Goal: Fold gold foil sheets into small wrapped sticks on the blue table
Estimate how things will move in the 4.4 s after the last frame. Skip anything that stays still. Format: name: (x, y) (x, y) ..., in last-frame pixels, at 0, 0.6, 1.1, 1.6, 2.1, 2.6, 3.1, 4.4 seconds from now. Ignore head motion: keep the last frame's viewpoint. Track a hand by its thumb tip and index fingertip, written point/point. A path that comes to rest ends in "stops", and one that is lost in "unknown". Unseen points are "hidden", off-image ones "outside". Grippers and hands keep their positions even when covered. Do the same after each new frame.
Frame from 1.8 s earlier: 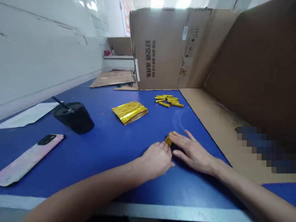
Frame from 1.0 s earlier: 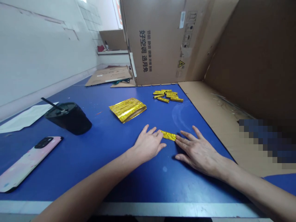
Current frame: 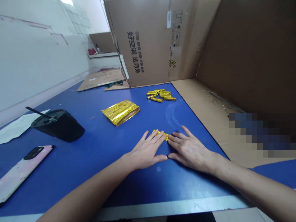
right hand: (170, 154)/(166, 142) (171, 153)/(166, 141) (171, 153)/(166, 141) (171, 153)/(165, 141) (169, 149)/(165, 138) (171, 147)/(165, 137) stops

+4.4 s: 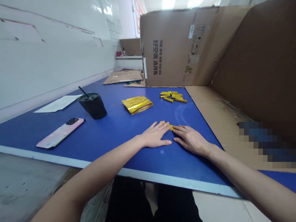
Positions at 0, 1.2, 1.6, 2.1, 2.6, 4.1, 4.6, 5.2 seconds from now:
folded gold foil strip: (169, 126) (169, 127) (169, 128) (169, 128) (168, 129) (166, 132) (166, 129) (164, 123)
right hand: (175, 138)/(171, 129) (172, 142)/(169, 129) (171, 140)/(169, 130) (171, 142)/(171, 128) (170, 147)/(170, 132) (168, 144)/(166, 129) (170, 142)/(171, 127) (170, 142)/(168, 128)

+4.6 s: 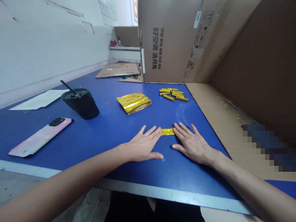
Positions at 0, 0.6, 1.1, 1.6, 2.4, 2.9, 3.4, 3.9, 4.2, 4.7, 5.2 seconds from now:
folded gold foil strip: (167, 131) (165, 125) (171, 128) (176, 130) (167, 129) (167, 130) (168, 131) (169, 134) (169, 135) (170, 138) (172, 146)
right hand: (172, 147)/(172, 129) (171, 147)/(169, 131) (177, 137)/(175, 128) (172, 151)/(168, 134) (173, 150)/(172, 132) (173, 148)/(170, 132) (177, 141)/(174, 132) (176, 137)/(172, 135) (178, 134)/(177, 139) (177, 135)/(175, 141) (174, 141)/(175, 149)

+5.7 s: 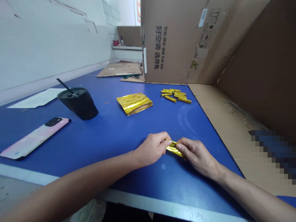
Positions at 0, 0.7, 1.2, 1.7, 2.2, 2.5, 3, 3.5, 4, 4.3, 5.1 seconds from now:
folded gold foil strip: (173, 148) (170, 140) (163, 136) (167, 136) (167, 138) (166, 136) (171, 138) (171, 141) (170, 138) stops
left hand: (170, 141)/(170, 147) (164, 133)/(164, 138) (158, 131)/(158, 134) (173, 161)/(168, 138) (165, 165)/(164, 139) (161, 140)/(159, 137) (160, 139)/(161, 140) (162, 146)/(162, 144) (161, 141)/(162, 143) (161, 138)/(162, 140) (163, 138)/(160, 140)
right hand: (177, 145)/(177, 152) (180, 138)/(179, 141) (167, 163)/(164, 142) (169, 162)/(166, 141) (172, 160)/(169, 143) (177, 145)/(172, 136) (180, 141)/(177, 141) (180, 146)/(177, 148) (180, 142)/(177, 144) stops

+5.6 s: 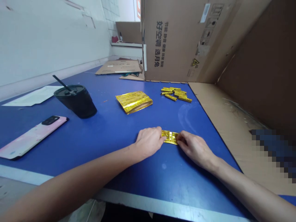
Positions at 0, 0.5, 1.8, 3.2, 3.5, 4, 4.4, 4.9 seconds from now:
folded gold foil strip: (170, 137) (171, 137) (169, 140) (167, 147) (167, 147) (169, 144) stops
left hand: (164, 137)/(159, 136) (167, 150)/(165, 143) (167, 159)/(165, 139) (166, 150)/(172, 145) (162, 146)/(167, 148) (167, 156)/(166, 150) (165, 150)/(166, 151) (166, 150)/(168, 150)
right hand: (180, 141)/(178, 142) (177, 147)/(179, 150) (170, 169)/(164, 160) (179, 147)/(171, 145) (177, 147)/(170, 146) (175, 148)/(173, 149) (176, 146)/(173, 146) (173, 148)/(172, 152)

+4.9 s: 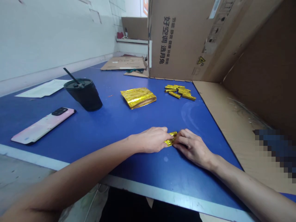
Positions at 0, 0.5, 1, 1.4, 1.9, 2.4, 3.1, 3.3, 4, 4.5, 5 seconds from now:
folded gold foil strip: (171, 139) (171, 139) (173, 135) (172, 135) (171, 138) (170, 138) (170, 137) (169, 136) (168, 135) (170, 128) (169, 128)
left hand: (168, 144)/(170, 145) (164, 142)/(167, 144) (166, 146)/(168, 145) (165, 146)/(169, 144) (167, 146)/(169, 144) (166, 139)/(171, 141) (167, 138)/(166, 141) (166, 137)/(167, 135) (165, 137)/(162, 135) (166, 130)/(165, 129) (168, 131)/(168, 130)
right hand: (175, 143)/(174, 146) (176, 146)/(172, 149) (176, 145)/(173, 147) (176, 144)/(172, 144) (176, 141)/(174, 145) (176, 138)/(174, 141) (176, 138)/(175, 140) (175, 137)/(173, 138) (172, 133)/(171, 129) (170, 130)/(170, 129) (171, 128)/(173, 132)

